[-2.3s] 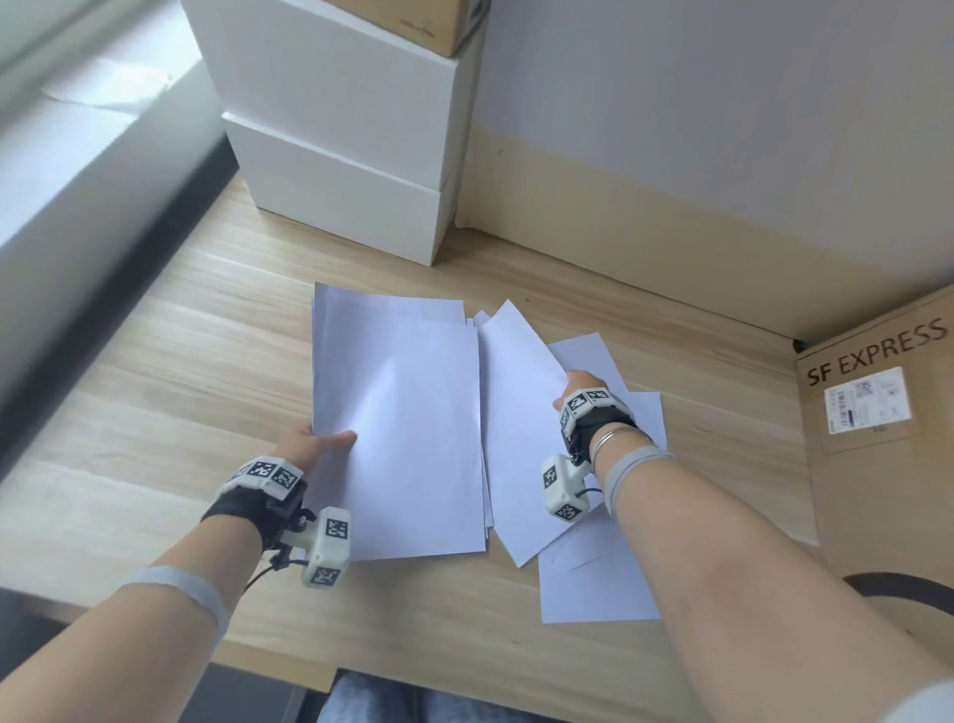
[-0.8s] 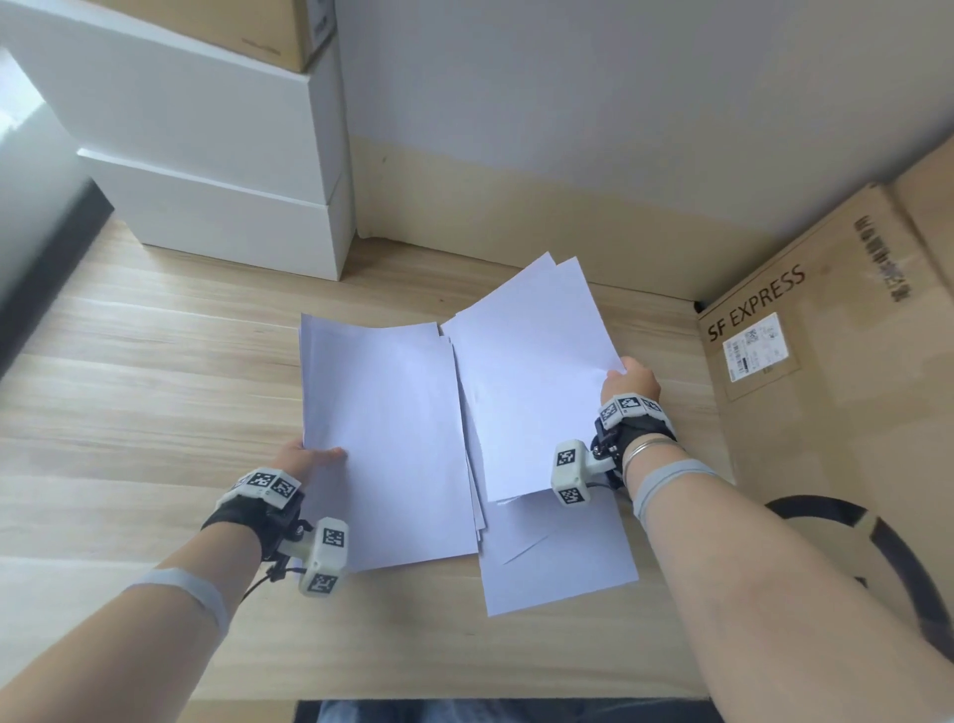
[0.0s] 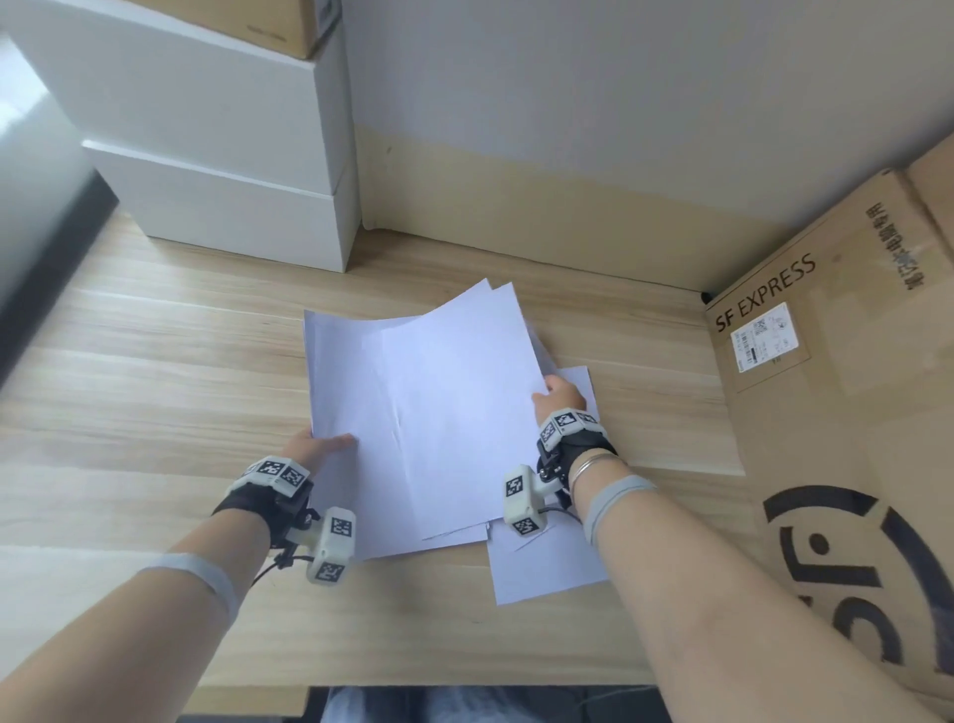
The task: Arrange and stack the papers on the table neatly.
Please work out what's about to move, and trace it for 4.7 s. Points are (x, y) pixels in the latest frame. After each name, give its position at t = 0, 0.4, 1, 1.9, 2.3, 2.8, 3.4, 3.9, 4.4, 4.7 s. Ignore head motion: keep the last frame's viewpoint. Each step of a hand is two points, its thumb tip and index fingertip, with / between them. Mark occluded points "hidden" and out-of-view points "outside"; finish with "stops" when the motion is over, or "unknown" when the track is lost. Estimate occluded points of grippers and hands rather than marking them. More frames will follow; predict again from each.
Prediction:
stack of white paper: (365, 435) (388, 427) (445, 284) (472, 319) (470, 315) (457, 324) (464, 333) (464, 331) (466, 327) (466, 378)
left hand: (355, 441)/(336, 439) (358, 447)/(345, 438) (392, 332)/(387, 322) (382, 200)/(386, 209) (416, 251)/(397, 233) (409, 348)/(400, 324) (421, 364)/(406, 322) (417, 354)/(406, 339) (424, 360)/(420, 348) (428, 389)/(426, 395)
right hand: (542, 398)/(533, 397) (461, 431)/(471, 413) (526, 329)/(525, 305) (581, 256)/(559, 259) (523, 283)/(550, 260) (492, 348)/(515, 335) (499, 366)/(520, 355) (496, 375)/(520, 372) (506, 367)/(512, 364) (507, 396)/(523, 398)

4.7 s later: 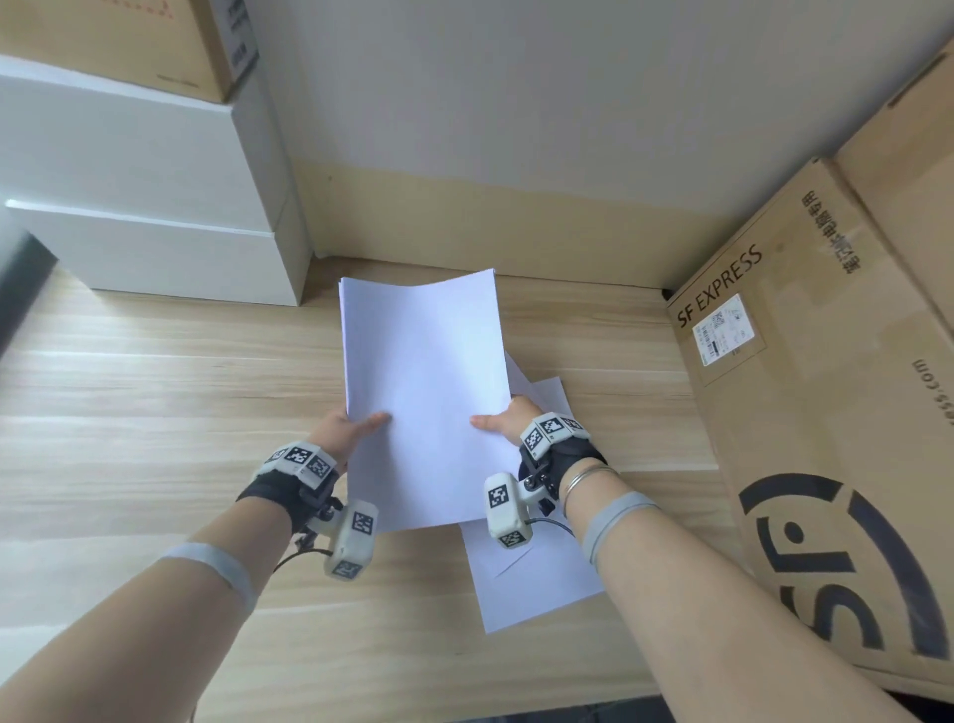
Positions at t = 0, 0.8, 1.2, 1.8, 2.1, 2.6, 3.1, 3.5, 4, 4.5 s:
stack of white paper: (426, 402) (402, 423) (403, 429) (400, 431) (413, 431) (415, 446) (406, 457) (378, 461) (420, 424) (462, 311)
few loose white sheets: (534, 504) (534, 504) (525, 482) (525, 478) (537, 482) (533, 492) (566, 439) (473, 456) hidden hidden
left hand: (387, 418)/(386, 425) (360, 441)/(357, 431) (358, 446)/(356, 441) (358, 447)/(357, 438) (370, 444)/(372, 440) (371, 455)/(372, 452) (359, 463)/(356, 456) (377, 470)/(365, 464) (392, 449)/(380, 441) (405, 355)/(404, 338)
right hand: (469, 417)/(488, 416) (513, 441)/(542, 397) (513, 443)/(545, 398) (530, 431)/(554, 409) (570, 459)/(596, 454) (561, 491)/(591, 470) (649, 443)/(643, 438) (550, 439)/(544, 437) (477, 427)/(504, 414) (532, 353)/(530, 327)

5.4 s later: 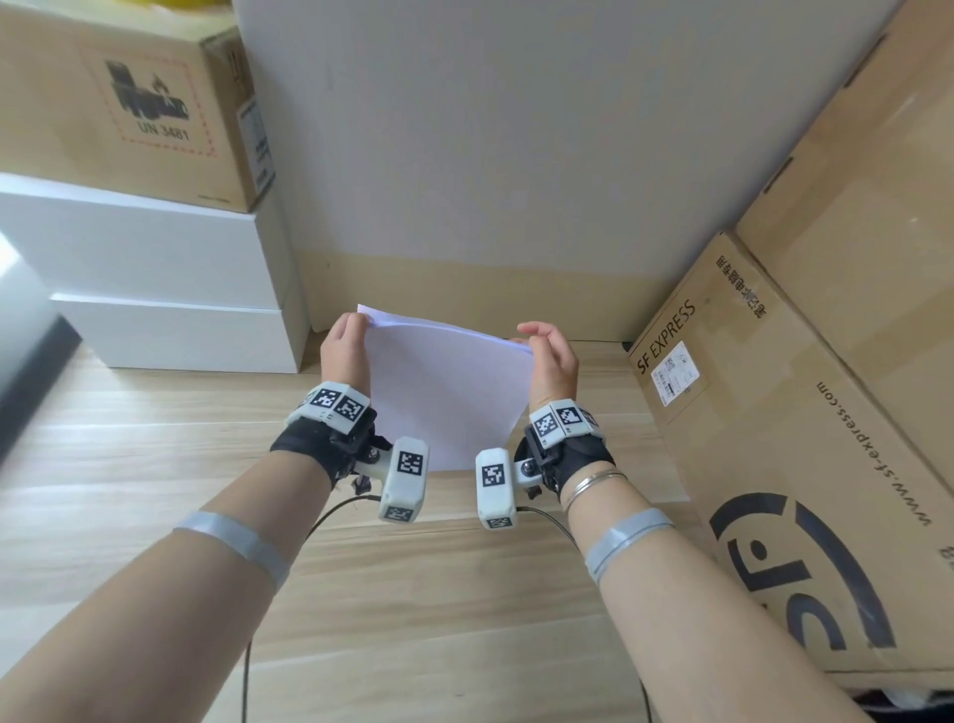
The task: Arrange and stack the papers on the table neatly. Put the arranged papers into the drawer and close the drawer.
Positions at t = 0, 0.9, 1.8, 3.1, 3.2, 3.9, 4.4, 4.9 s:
stack of white paper: (444, 395) (440, 382) (432, 389) (402, 436) (393, 461) outside outside outside
left hand: (365, 316)/(366, 335) (399, 365)/(379, 333) (385, 420)/(378, 416) (367, 474)/(364, 470) (356, 498)/(354, 489) (235, 674)/(229, 654) outside outside
right hand: (528, 343)/(516, 334) (498, 350)/(507, 333) (468, 408)/(481, 403) (456, 471)/(466, 468) (447, 482)/(466, 477) (348, 625)/(363, 590) outside outside

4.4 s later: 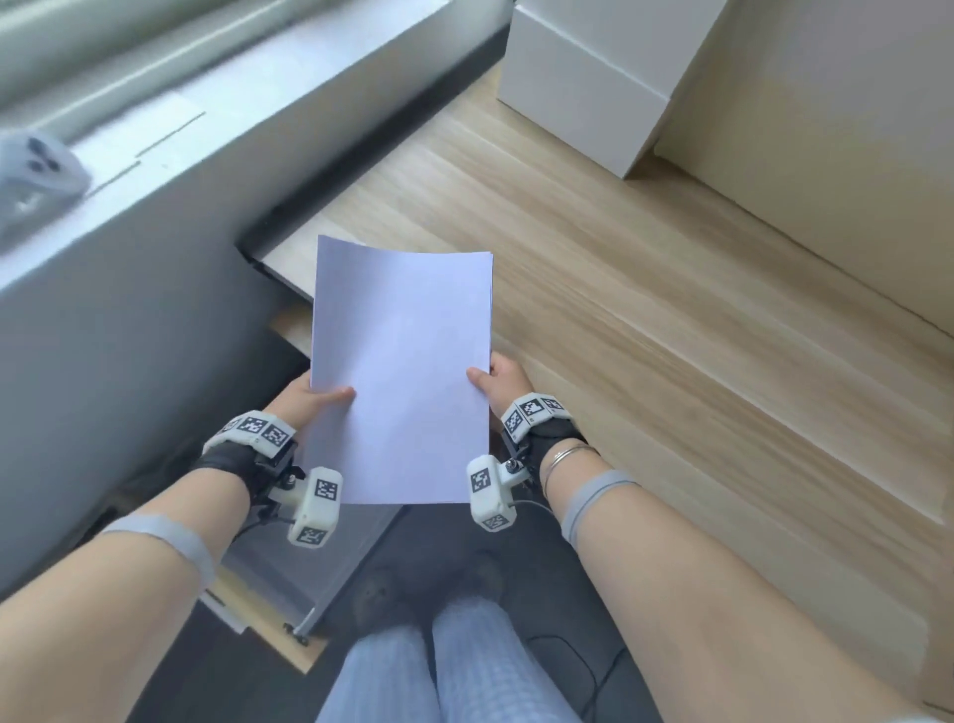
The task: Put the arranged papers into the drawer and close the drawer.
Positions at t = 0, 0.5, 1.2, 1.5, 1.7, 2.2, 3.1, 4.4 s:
stack of white paper: (400, 376) (211, 504) (260, 492) (291, 459) (309, 447) (338, 448) (328, 445) (328, 445)
gray drawer with wooden front: (291, 544) (291, 544) (291, 544) (291, 544) (291, 544) (291, 544) (291, 544) (325, 464)
left hand: (349, 397)/(351, 380) (221, 510)/(228, 493) (251, 503)/(253, 493) (279, 473)/(284, 464) (295, 458)/(298, 449) (324, 452)/(327, 441) (311, 436)/(305, 434) (247, 473)/(228, 450)
right hand: (466, 376)/(461, 372) (340, 477)/(343, 474) (360, 503)/(356, 508) (375, 491)/(374, 482) (382, 483)/(386, 465) (404, 474)/(387, 466) (404, 469)/(387, 462) (409, 446)/(390, 438)

